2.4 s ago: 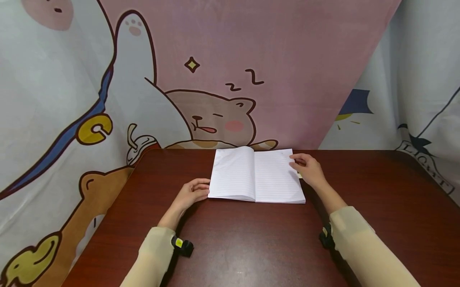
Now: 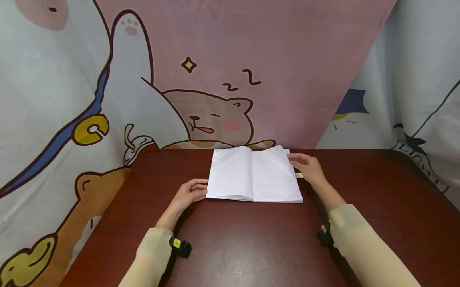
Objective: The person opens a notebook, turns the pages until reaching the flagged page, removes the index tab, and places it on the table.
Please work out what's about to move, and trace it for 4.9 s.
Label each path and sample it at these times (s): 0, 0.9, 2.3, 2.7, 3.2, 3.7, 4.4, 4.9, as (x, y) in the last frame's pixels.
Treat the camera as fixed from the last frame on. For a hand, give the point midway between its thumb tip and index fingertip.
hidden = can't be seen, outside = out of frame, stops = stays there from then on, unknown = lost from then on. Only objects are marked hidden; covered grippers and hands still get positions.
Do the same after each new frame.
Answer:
white lined notebook page: (274, 174) (273, 173) (270, 174) (269, 174) (267, 173) (264, 172) (259, 172) (253, 173)
right hand: (295, 158) (292, 160) (286, 169) (282, 171) (278, 171) (274, 172) (271, 171) (268, 172)

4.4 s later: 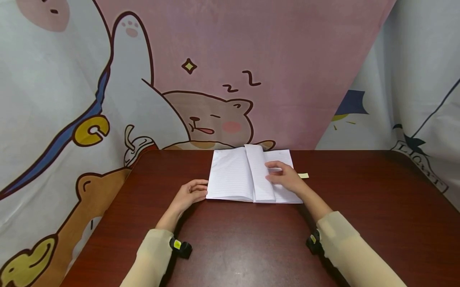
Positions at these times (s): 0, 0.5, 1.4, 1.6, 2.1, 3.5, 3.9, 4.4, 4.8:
white lined notebook page: (259, 173) (253, 174) (240, 174) (232, 172) stops
right hand: (271, 172) (268, 173) (261, 173) (259, 174) (254, 177) (253, 182) (256, 178) (268, 169) (277, 163)

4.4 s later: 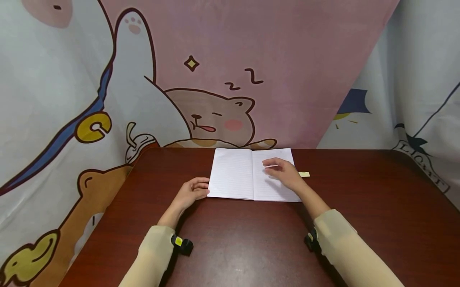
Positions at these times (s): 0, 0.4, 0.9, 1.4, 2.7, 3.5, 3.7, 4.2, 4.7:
right hand: (270, 167) (279, 162) (286, 159) (294, 158) (298, 163) stops

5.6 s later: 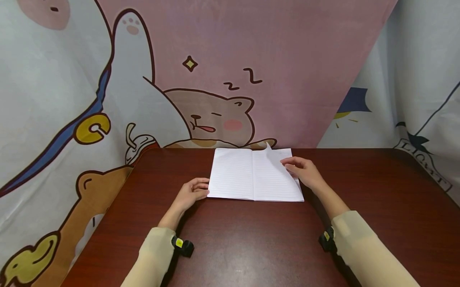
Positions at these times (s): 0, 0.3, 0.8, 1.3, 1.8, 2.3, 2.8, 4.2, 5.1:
white lined notebook page: (272, 173) (272, 173) (271, 173) (269, 172) (262, 173) (256, 174) (249, 176) (232, 172) (232, 173)
right hand: (289, 163) (287, 167) (282, 169) (277, 171) (273, 173) (269, 173) (265, 173) (255, 179) (257, 178)

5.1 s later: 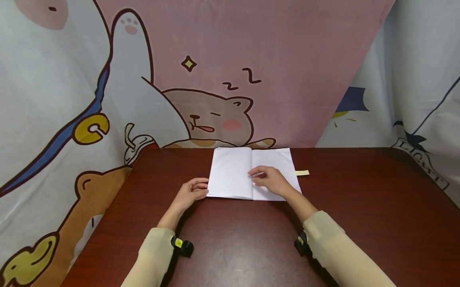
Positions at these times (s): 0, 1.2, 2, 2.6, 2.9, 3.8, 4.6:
right hand: (256, 178) (271, 168) (289, 158) (295, 157) (297, 158) (298, 163) (298, 164)

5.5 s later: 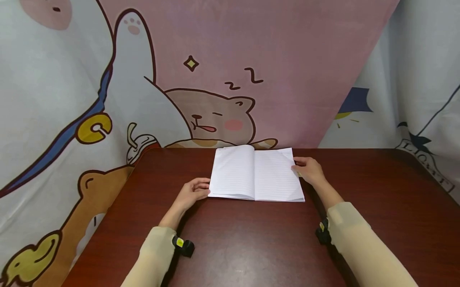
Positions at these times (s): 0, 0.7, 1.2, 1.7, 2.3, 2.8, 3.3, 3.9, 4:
right hand: (299, 162) (299, 160) (299, 155) (295, 157) (294, 157) (291, 157) (287, 160) (282, 165) (281, 166)

